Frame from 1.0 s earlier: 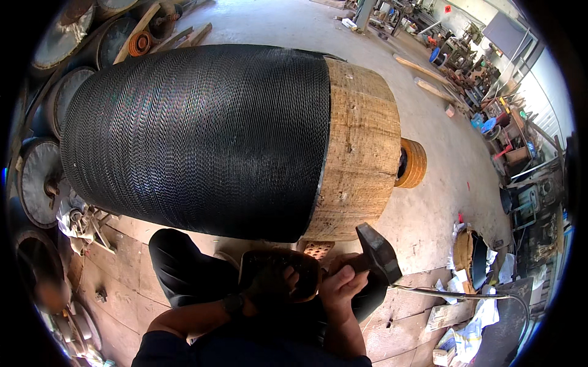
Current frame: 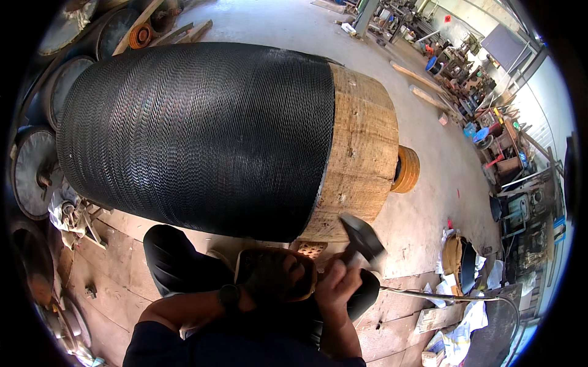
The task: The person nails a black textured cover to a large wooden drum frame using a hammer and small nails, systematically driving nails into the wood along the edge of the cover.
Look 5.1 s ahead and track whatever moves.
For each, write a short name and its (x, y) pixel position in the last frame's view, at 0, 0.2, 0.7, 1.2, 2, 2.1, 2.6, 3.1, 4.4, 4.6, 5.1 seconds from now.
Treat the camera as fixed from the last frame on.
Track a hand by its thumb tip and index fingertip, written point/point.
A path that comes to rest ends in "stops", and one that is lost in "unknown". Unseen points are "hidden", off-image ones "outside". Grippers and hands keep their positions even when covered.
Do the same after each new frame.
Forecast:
steel-headed hammer: (360, 244) (333, 217) (348, 226) (342, 220) (326, 225) (324, 229) (326, 225) (335, 224) (376, 259) (334, 212) (362, 239)
left hand: (304, 293)/(298, 268) (304, 283)/(300, 262) (278, 176)/(295, 158) (279, 174)/(295, 163) (274, 151)/(285, 146) (282, 164)/(295, 158) (308, 206)/(322, 189) (315, 200)/(326, 168) (293, 287)/(286, 277) (291, 289)/(287, 279) (296, 286)/(287, 278)
right hand: (333, 257)/(331, 260) (326, 244)/(331, 248) (326, 248)/(333, 248) (324, 243)/(329, 244) (318, 245)/(327, 244) (320, 251)/(327, 254) (316, 250)/(323, 249) (321, 246)/(330, 241) (330, 247)/(329, 250) (324, 237)/(329, 242) (334, 250)/(332, 251)

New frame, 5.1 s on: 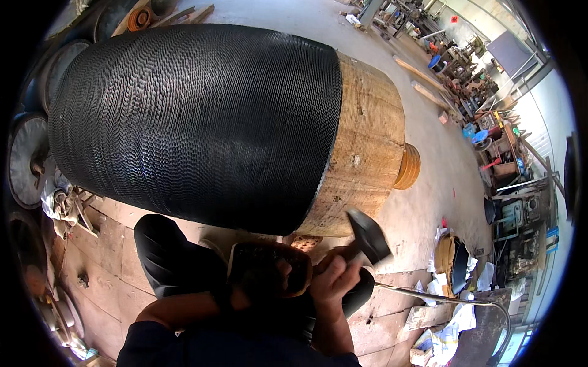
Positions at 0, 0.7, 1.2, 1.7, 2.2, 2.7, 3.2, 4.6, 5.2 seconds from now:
steel-headed hammer: (365, 240) (358, 232) (337, 213) (344, 227) (338, 228) (330, 224) (328, 213) (366, 247) (339, 209)
left hand: (292, 284)/(283, 276) (296, 263)/(293, 254) (286, 249)/(292, 243) (263, 159)/(292, 143) (264, 139)/(285, 132) (303, 206)/(324, 188) (315, 199)/(328, 164) (291, 287)/(288, 272) (287, 284)/(280, 280)
right hand: (336, 251)/(332, 252) (329, 244)/(331, 245) (322, 234)/(328, 235) (328, 249)/(342, 241) (323, 255)/(327, 251) (322, 252)/(322, 250) (323, 244)/(327, 239) (330, 253)/(330, 252) (322, 242)/(326, 245)

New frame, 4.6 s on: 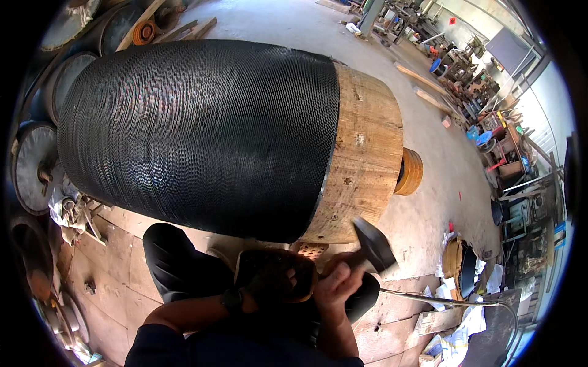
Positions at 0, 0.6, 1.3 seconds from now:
steel-headed hammer: (370, 249) (342, 213) (346, 215)
left hand: (298, 292)/(295, 277) (293, 288)/(287, 284) (290, 298)/(282, 290)
right hand: (335, 255)/(334, 255) (327, 246)/(331, 248) (332, 245)/(334, 246)

